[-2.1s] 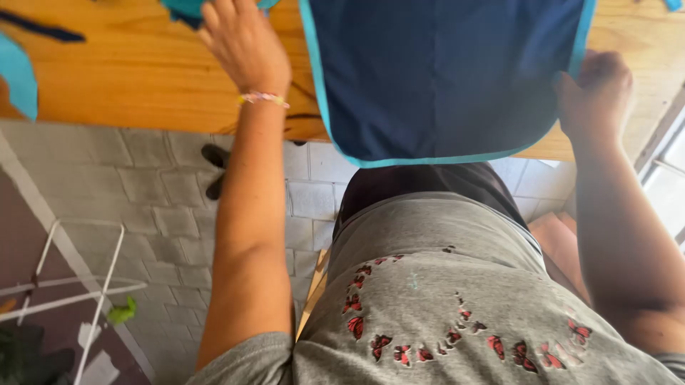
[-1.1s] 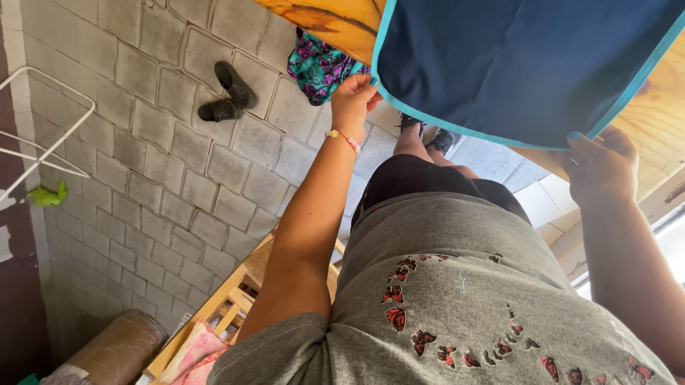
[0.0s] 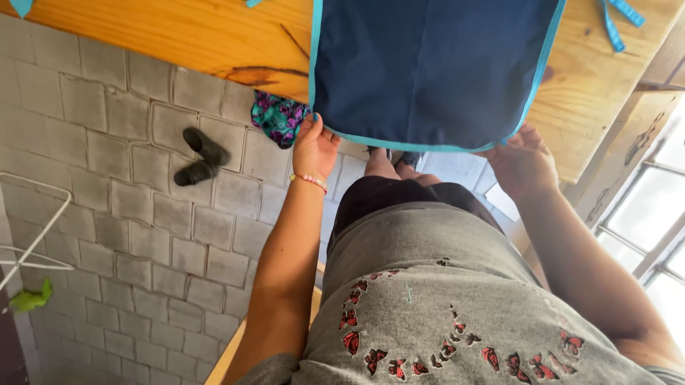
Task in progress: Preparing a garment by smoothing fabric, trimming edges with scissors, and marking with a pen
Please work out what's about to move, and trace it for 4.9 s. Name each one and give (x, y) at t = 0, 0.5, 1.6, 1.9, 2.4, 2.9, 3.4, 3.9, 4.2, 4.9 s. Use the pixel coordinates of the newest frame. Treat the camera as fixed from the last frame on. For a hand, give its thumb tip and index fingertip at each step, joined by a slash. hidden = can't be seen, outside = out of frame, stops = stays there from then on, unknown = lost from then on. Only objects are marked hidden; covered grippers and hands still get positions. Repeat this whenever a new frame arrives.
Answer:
navy apron with turquoise trim: (433, 37) (431, 9) outside stops
left hand: (320, 114)/(318, 111) (392, 106)/(378, 52) outside outside (378, 51)/outside (377, 71)/outside (372, 103)/(356, 30) (332, 65)/outside outside outside
right hand: (497, 147)/(513, 128) (440, 123)/(464, 77) outside outside (442, 31)/outside (434, 63)/(471, 3) (452, 108)/(489, 51) (454, 51)/(482, 4) outside outside

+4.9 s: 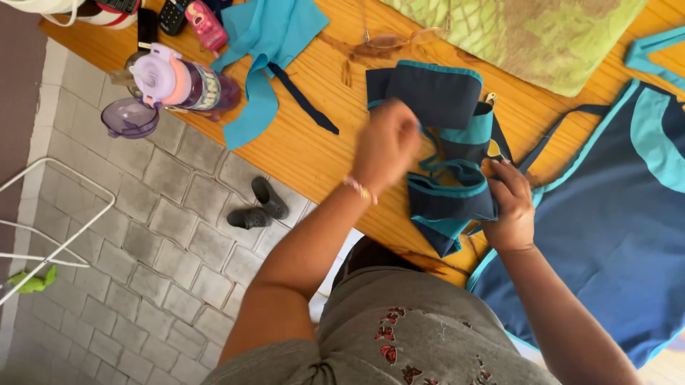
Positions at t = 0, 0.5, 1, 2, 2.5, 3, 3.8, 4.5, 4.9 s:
navy fabric bundle with balloon print: (444, 155) (422, 146) (303, 172) (398, 133) stops
turquoise pocket piece with navy stripe: (280, 30) (280, 30) (280, 30) (280, 30) (280, 30) (280, 30) (280, 30) (306, 29) (286, 4)
long turquoise fabric strip: outside outside outside outside outside outside outside (374, 101) (374, 101)
left hand: (414, 129)/(413, 123) (325, 117)/(322, 105) (192, 228)/(168, 207) (290, 27)/outside outside (423, 55)/(391, 70) (312, 10)/outside (298, 24)/(266, 20) outside
right hand: (477, 185)/(482, 182) (449, 214)/(460, 201) (450, 226)/(422, 195) (380, 127)/(392, 85) (382, 120)/(387, 89) (388, 123)/(397, 93) (379, 118)/(388, 92) (377, 115)/(386, 89) (385, 120)/(392, 91)

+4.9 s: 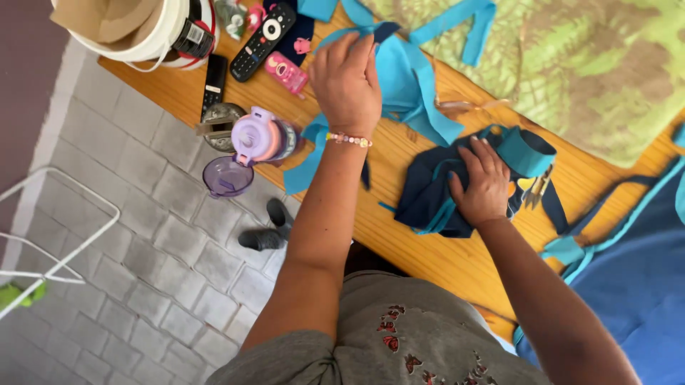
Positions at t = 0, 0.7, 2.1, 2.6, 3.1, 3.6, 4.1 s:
turquoise pocket piece with navy stripe: (391, 75) (368, 66) (611, 367) (621, 371) (613, 361) (634, 371) outside
left hand: (375, 51)/(377, 46) (339, 61)/(335, 62) outside (594, 379)/(582, 358) (584, 294)/(584, 292) (596, 302)/(609, 306) outside
right hand: (453, 175)/(463, 149) (600, 316)/(592, 306) (619, 378)/(627, 365) (639, 383)/(655, 381) (651, 383)/(658, 380) outside outside

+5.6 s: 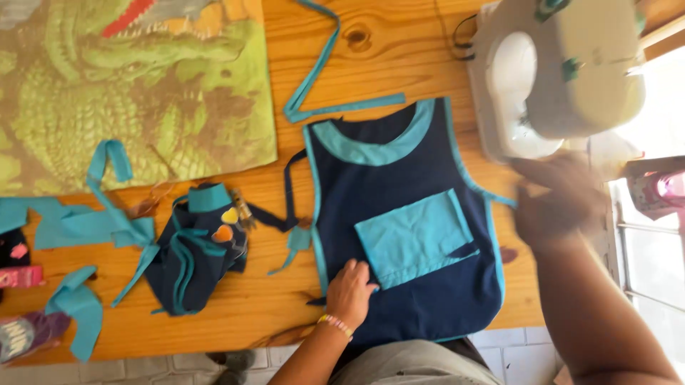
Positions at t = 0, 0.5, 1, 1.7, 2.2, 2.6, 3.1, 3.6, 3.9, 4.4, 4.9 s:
turquoise pocket piece with navy stripe: (417, 237) (396, 252) (398, 255) (413, 233) (420, 261) (415, 263) (417, 260) (417, 261) (417, 261) (415, 260) (416, 266)
scissors with grey and red handles: hidden hidden outside (445, 176) (417, 335) (403, 321) (387, 315) (379, 317) (377, 319) (373, 324) (533, 277)
left hand: (376, 287)/(364, 280) (358, 298)/(346, 292) (360, 302)/(348, 294) (372, 290)/(364, 279) (371, 289)/(368, 295) (365, 287)/(368, 290) (365, 284)/(368, 287) (366, 288)/(368, 291) (366, 288)/(368, 292) (357, 283)/(359, 287) (354, 290)/(354, 282)
right hand: (538, 169)/(527, 173) (592, 9)/outside unknown

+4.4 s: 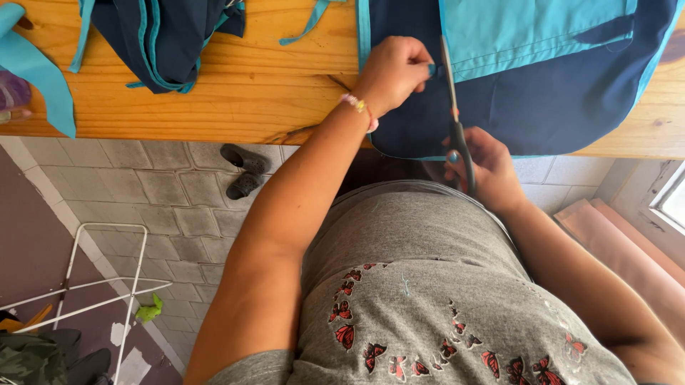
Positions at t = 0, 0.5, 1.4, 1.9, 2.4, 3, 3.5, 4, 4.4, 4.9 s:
turquoise pocket piece with navy stripe: (533, 30) (547, 29) outside (527, 18) (531, 14) (539, 25) (537, 30) (531, 31) stops
scissors with grey and red handles: (455, 115) outside outside outside outside outside outside outside outside outside
left hand: (420, 65)/(421, 72) (420, 69)/(425, 54) (496, 70)/(498, 70) (588, 42)/(581, 32) (589, 47)/(587, 41) (597, 55)/(597, 54) (598, 57)/(591, 70) (596, 59)/(589, 74) (599, 55)/(597, 66) (596, 56)/(595, 68)
right hand: (451, 156)/(451, 147) outside (669, 39)/(683, 23) outside outside outside outside outside/(682, 95) outside outside

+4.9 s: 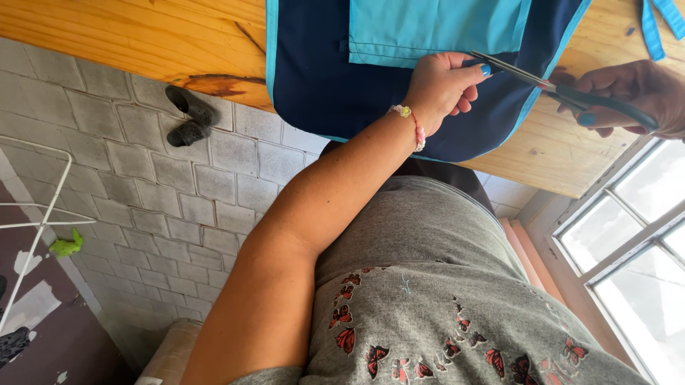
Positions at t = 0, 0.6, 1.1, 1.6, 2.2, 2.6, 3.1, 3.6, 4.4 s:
turquoise pocket piece with navy stripe: (437, 21) (441, 18) (436, 23) (436, 23) (434, 33) (432, 27) (434, 10) (439, 17) (414, 137)
scissors with grey and red handles: (551, 88) (547, 86) (583, 113) (597, 104) (572, 119) (577, 113) stops
left hand: (486, 68)/(485, 80) (487, 71)/(489, 77) (465, 106)/(460, 110) (265, 165)/(272, 163) (348, 62)/(356, 64) (340, 52)/(352, 62) (461, 47)/(491, 31) (392, 97)/(403, 53) (327, 95)/(326, 71)
right hand: (585, 123)/(566, 108) (580, 121)/(563, 109) (616, 133)/(587, 122) (568, 143)/(587, 152) (542, 151)/(560, 166) (486, 92)/(515, 58) (499, 79)/(510, 78) (500, 87)/(515, 83) (495, 139)/(509, 130)

